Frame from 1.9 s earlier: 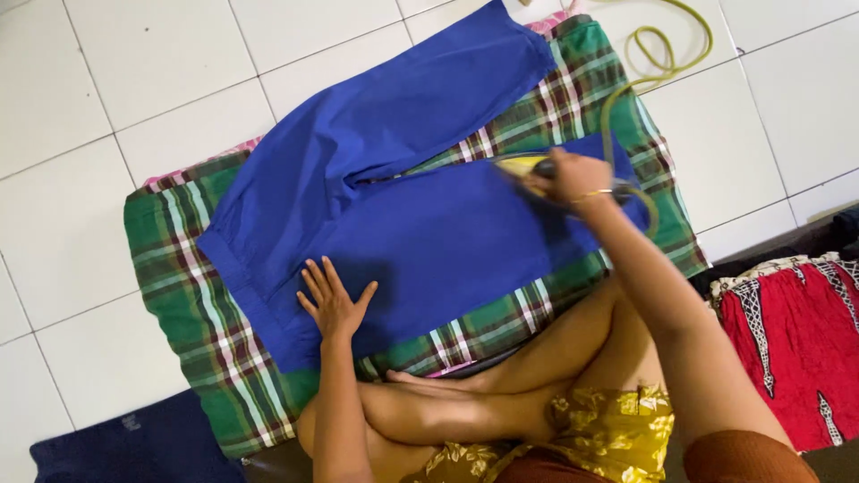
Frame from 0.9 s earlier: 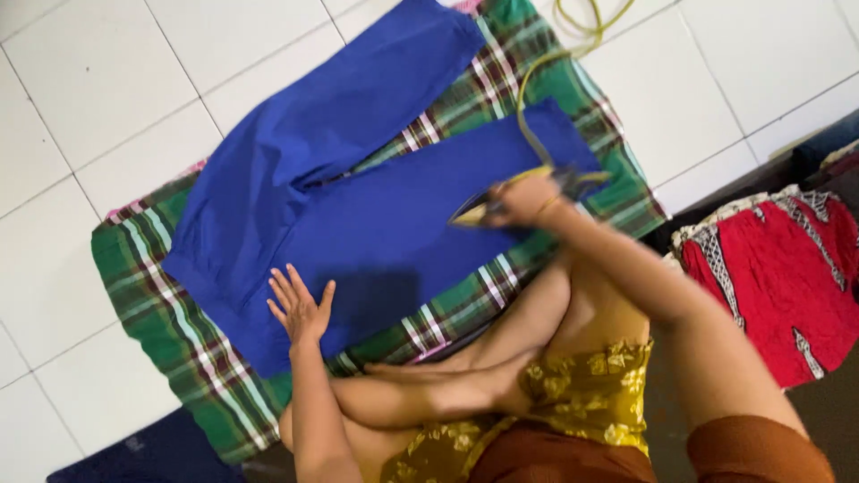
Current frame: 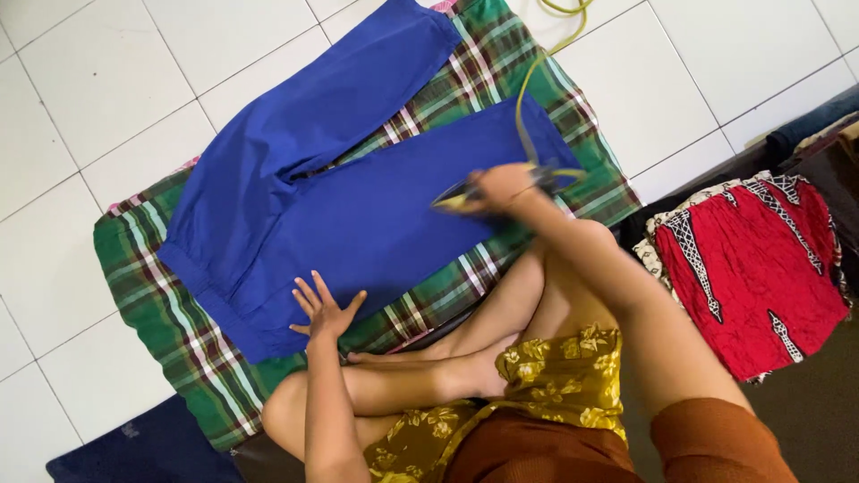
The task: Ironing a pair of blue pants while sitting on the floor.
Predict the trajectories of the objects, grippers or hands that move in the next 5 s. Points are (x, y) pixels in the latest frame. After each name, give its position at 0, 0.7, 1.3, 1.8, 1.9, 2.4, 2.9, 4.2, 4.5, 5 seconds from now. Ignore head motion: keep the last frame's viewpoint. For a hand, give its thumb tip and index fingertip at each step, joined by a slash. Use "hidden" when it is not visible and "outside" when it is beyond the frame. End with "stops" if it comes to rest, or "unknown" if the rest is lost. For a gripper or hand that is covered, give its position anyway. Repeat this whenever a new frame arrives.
yellow and black corded iron: (491, 193) (458, 175) (499, 159) (409, 184) (417, 169) (315, 266) (264, 283) (301, 297) (345, 283) (325, 300)
blue pants: (329, 185) (329, 185) (329, 185) (329, 185) (338, 177) (335, 171) (329, 180) (337, 163) (339, 167) (339, 160)
left hand: (366, 293)/(312, 271) (370, 293)/(307, 274) (367, 293)/(307, 274) (275, 315)/(259, 310) (258, 324)/(232, 327) (258, 328)/(245, 331) (236, 325)/(237, 331) (257, 325)/(254, 329) stops
right hand: (464, 208)/(484, 185) (431, 185)/(452, 163) (474, 154)/(494, 139) (378, 189)/(402, 167) (384, 162)/(409, 147) (295, 292)/(303, 261) (247, 308)/(253, 279) (278, 324)/(287, 294) (323, 308)/(337, 276) (303, 330)/(314, 300)

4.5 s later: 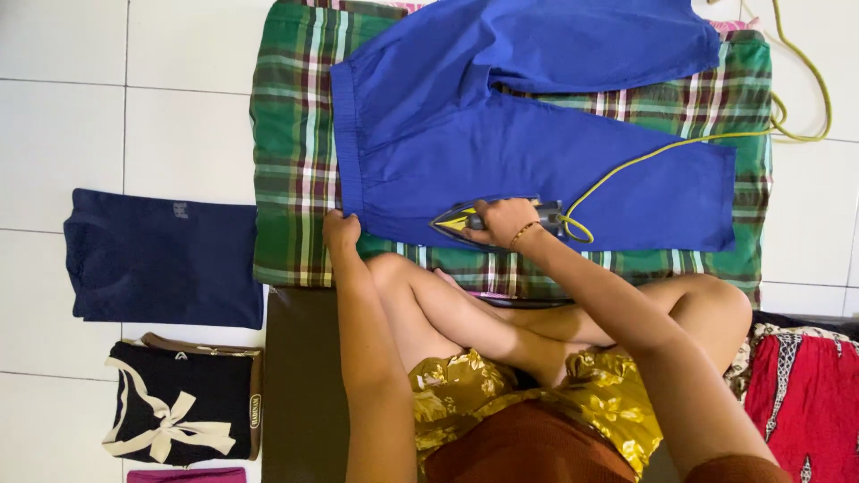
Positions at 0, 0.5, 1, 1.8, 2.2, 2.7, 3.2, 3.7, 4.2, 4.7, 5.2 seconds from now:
yellow and black corded iron: (494, 221) (460, 224) (474, 212) (485, 184) (428, 181) (550, 134) (439, 144) (617, 145) (548, 139) (728, 190) (708, 221)
blue pants: (513, 115) (517, 108) (509, 112) (504, 116) (503, 125) (500, 119) (507, 117) (508, 122) (509, 123) (511, 133) (507, 134)
left hand: (353, 212)/(345, 214) (353, 210)/(342, 211) (353, 200)/(342, 206) (345, 189)/(335, 191) (340, 196)/(331, 197) (343, 191)/(332, 193) (343, 192)/(335, 196) (344, 194)/(336, 195) (350, 195)/(328, 191) (345, 203)/(323, 200) (346, 208)/(320, 198)
right hand: (463, 231)/(486, 211) (426, 240)/(446, 219) (447, 234)/(461, 203) (460, 193)/(486, 177) (400, 196)/(419, 176) (521, 140)/(542, 127) (403, 172)/(414, 148) (588, 128)/(615, 130) (497, 134)/(524, 126) (681, 178)/(712, 180) (652, 228)/(675, 220)

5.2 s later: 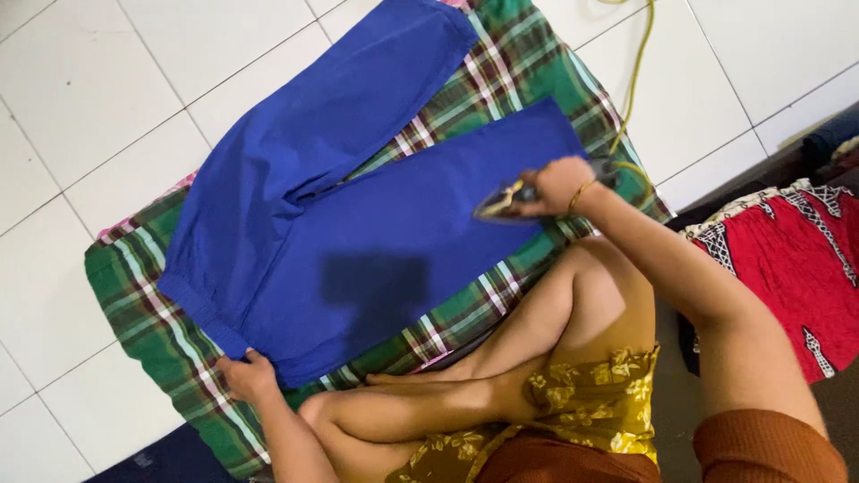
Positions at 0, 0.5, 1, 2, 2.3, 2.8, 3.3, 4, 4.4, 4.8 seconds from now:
yellow and black corded iron: (542, 196) (638, 105) (683, 65) (669, 98) stops
blue pants: (338, 201) (338, 205) (360, 205) (361, 197) (395, 211) (394, 221) (402, 224) (408, 234) (410, 243) (421, 253)
left hand: (251, 347)/(222, 354) (246, 349)/(218, 357) (218, 277)/(189, 271) (198, 259)/(192, 255) (282, 341)/(281, 335) (294, 369)/(296, 353) (274, 363)/(274, 357) (269, 381)/(273, 372) (306, 300)/(302, 300) (348, 227)/(350, 205)
right hand: (520, 208)/(540, 182) (628, 77)/(655, 88) (725, 61)/(732, 59) (515, 133)/(515, 127) (395, 88)/(416, 64) (397, 84)/(420, 51) (452, 78)/(460, 70) (572, 174)/(573, 172) (587, 199)/(595, 183) (545, 137)/(536, 128)

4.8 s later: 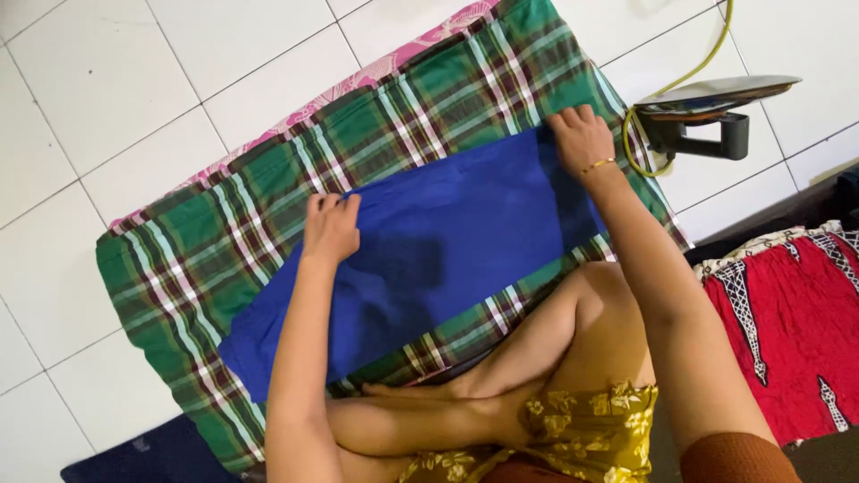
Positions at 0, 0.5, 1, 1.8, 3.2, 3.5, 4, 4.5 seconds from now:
blue pants: (423, 248) (421, 247) (427, 254) (428, 231) (421, 236) (413, 235) (419, 229) (436, 215)
left hand: (351, 219)/(354, 196) (327, 208)/(324, 203) (325, 212)/(321, 205) (318, 199)/(305, 202) (248, 310)/(239, 325) (246, 320)/(236, 332) (364, 312)/(320, 279) (366, 326)/(332, 284)
right hand: (560, 130)/(551, 119) (561, 129)/(563, 119) (527, 153)/(526, 116) (590, 125)/(615, 122) (361, 247)/(350, 209) (389, 266)/(377, 235) (378, 300)/(361, 269) (571, 215)/(566, 175)

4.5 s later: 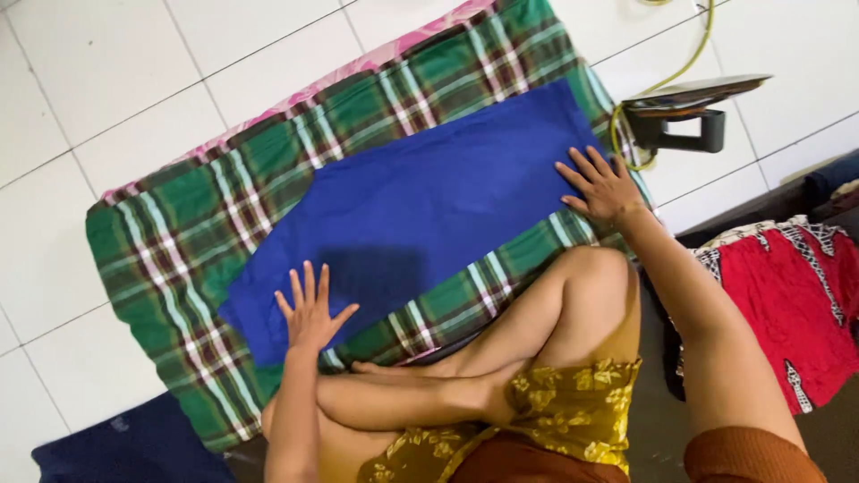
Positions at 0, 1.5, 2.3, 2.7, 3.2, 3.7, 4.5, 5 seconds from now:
yellow and black corded iron: (682, 114) (584, 140) (541, 168) (533, 104) (413, 147) (388, 149) (402, 144) (396, 155)
blue pants: (416, 217) (416, 217) (416, 217) (416, 217) (416, 217) (433, 190) (428, 194) (427, 194)
left hand: (357, 305)/(324, 263) (453, 225)/(425, 196) (454, 225)/(425, 194) (422, 261)/(395, 224) (316, 268)/(281, 255) (295, 266)/(271, 257) (264, 262)/(262, 266) (263, 263)/(262, 267)
right hand: (559, 200)/(554, 161) (568, 116)/(600, 104) (526, 175)/(531, 149) (514, 69)/(548, 58) (374, 164)/(388, 134) (344, 150)/(360, 125) (352, 138)/(377, 117) (348, 155)/(370, 130)

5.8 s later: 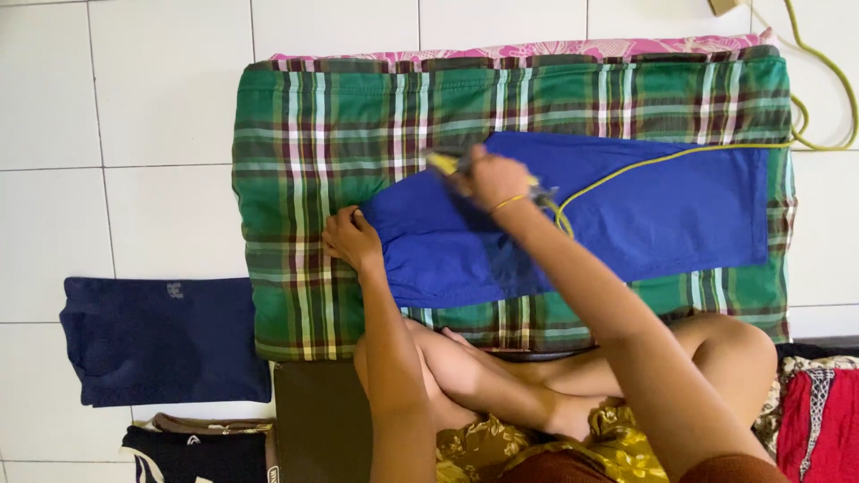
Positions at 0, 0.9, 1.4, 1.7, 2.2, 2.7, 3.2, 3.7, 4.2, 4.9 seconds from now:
yellow and black corded iron: (481, 180) (448, 214) (530, 229) (444, 212) (474, 240) (529, 261) (504, 267) (459, 264) (556, 264) (495, 250)
blue pants: (557, 215) (552, 197) (560, 200) (559, 193) (554, 196) (556, 197) (554, 199) (556, 194) (556, 212) (560, 209)
left hand: (357, 211)/(356, 209) (370, 210)/(353, 219) (366, 209)/(358, 218) (364, 208)/(357, 218) (359, 207)/(353, 218) (369, 241)/(357, 251) (361, 253)/(351, 254) (363, 252)/(353, 254) (371, 233)/(358, 237) (361, 230)/(355, 242)
right hand: (452, 175)/(480, 161) (416, 219)/(437, 195) (502, 222)/(529, 206) (416, 225)/(434, 202) (448, 249)/(458, 222) (502, 270)/(519, 246) (475, 282)/(488, 251) (431, 277)/(447, 251) (524, 271)/(548, 250) (467, 262)/(479, 231)

